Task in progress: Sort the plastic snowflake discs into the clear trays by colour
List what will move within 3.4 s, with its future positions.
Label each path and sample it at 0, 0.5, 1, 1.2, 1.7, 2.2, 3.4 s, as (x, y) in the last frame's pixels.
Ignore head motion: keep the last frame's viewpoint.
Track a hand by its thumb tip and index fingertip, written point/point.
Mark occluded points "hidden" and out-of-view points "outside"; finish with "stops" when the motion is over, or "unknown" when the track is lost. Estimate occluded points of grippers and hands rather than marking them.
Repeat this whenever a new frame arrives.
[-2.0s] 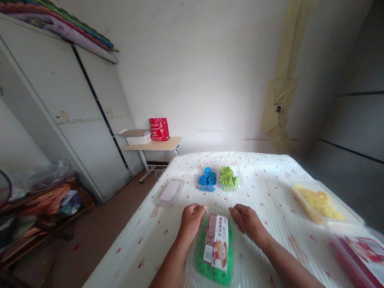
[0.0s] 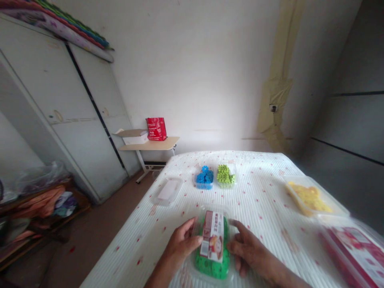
clear tray of green discs: (213, 248) (212, 247) (213, 250) (213, 249) (211, 249) (210, 249) (268, 209)
clear lid with brownish-pink label: (212, 236) (212, 235) (213, 238) (212, 237) (210, 239) (209, 241) (271, 199)
left hand: (202, 238)/(203, 219) (194, 254)/(195, 217) (194, 277)/(194, 217) (196, 271)/(199, 229) (192, 276)/(202, 271) (191, 275)/(204, 269) (254, 226)/(261, 207)
right hand: (227, 240)/(226, 224) (229, 244)/(228, 223) (228, 263)/(229, 221) (233, 257)/(236, 219) (227, 284)/(221, 285) (226, 285)/(219, 284) (383, 237)/(375, 223)

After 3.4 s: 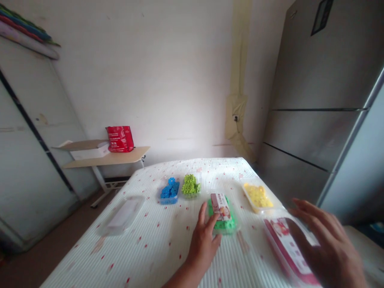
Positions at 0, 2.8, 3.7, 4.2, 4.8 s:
clear tray of green discs: (221, 217) (231, 195) stops
clear tray of blue discs: (170, 191) (170, 191) (170, 191) (170, 191) (173, 263)
clear lid with brownish-pink label: (220, 207) (230, 188) stops
clear lid with red and white label: (124, 214) (121, 215) (145, 230) (167, 255) (167, 255)
left hand: (214, 236)/(220, 214) (120, 224)/(110, 213) (100, 258)/(145, 250) (143, 270)/(147, 259) (143, 245)/(148, 242)
right hand: (291, 226)/(288, 215) (225, 259)/(221, 252) (179, 206)/(177, 192) (188, 217)/(184, 216) (185, 217)/(187, 227)

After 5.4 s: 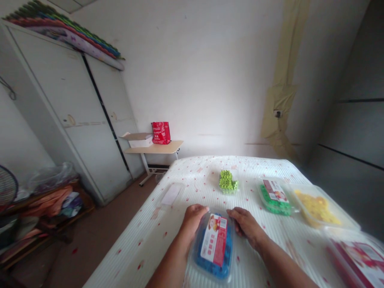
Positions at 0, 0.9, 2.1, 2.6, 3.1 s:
clear tray of blue discs: (214, 248) (214, 249) (283, 257) (300, 254) (307, 254)
clear lid with red and white label: (214, 238) (214, 239) (282, 247) (301, 244) (306, 247)
left hand: (208, 208)/(205, 213) (208, 209)/(207, 214) (270, 245)/(264, 222) (279, 228)/(270, 216) (231, 196)/(234, 186)
right hand: (228, 210)/(233, 219) (227, 211)/(233, 219) (343, 240)/(339, 229) (330, 259)/(322, 246) (292, 266)/(275, 254)

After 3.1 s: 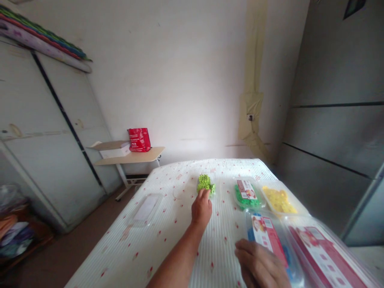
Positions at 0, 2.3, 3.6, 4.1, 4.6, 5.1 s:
clear tray of lime discs: (206, 186) (183, 243) (183, 243) (183, 247) stops
clear lid with red and white label: (146, 209) (141, 208) (188, 232) (188, 235) stops
left hand: (207, 201)/(210, 190) (125, 219)/(130, 215) (166, 237)/(169, 248) (166, 239)/(164, 250) (166, 240)/(168, 248) (167, 241)/(170, 245)
right hand: (249, 265)/(237, 255) (222, 267)/(211, 259) (202, 208)/(203, 209) (204, 207)/(204, 216) stops

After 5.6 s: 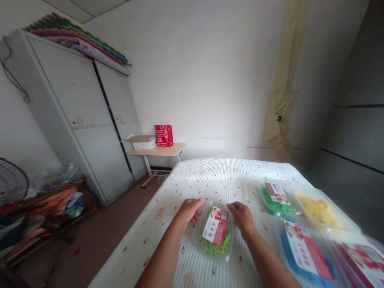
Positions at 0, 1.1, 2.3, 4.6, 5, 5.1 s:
clear tray of lime discs: (215, 235) (212, 234) (213, 229) (259, 210) (248, 193) (246, 189)
clear lid with red and white label: (215, 226) (213, 227) (210, 221) (252, 208) (242, 191) (240, 188)
left hand: (204, 201)/(203, 209) (207, 202)/(205, 207) (200, 227)/(199, 222) (244, 216)/(244, 206) (234, 193)/(233, 192) (234, 187)/(232, 187)
right hand: (228, 204)/(227, 211) (226, 203)/(224, 209) (224, 230)/(226, 236) (343, 217)/(342, 222) (342, 219)/(340, 221) (342, 218)/(338, 220)

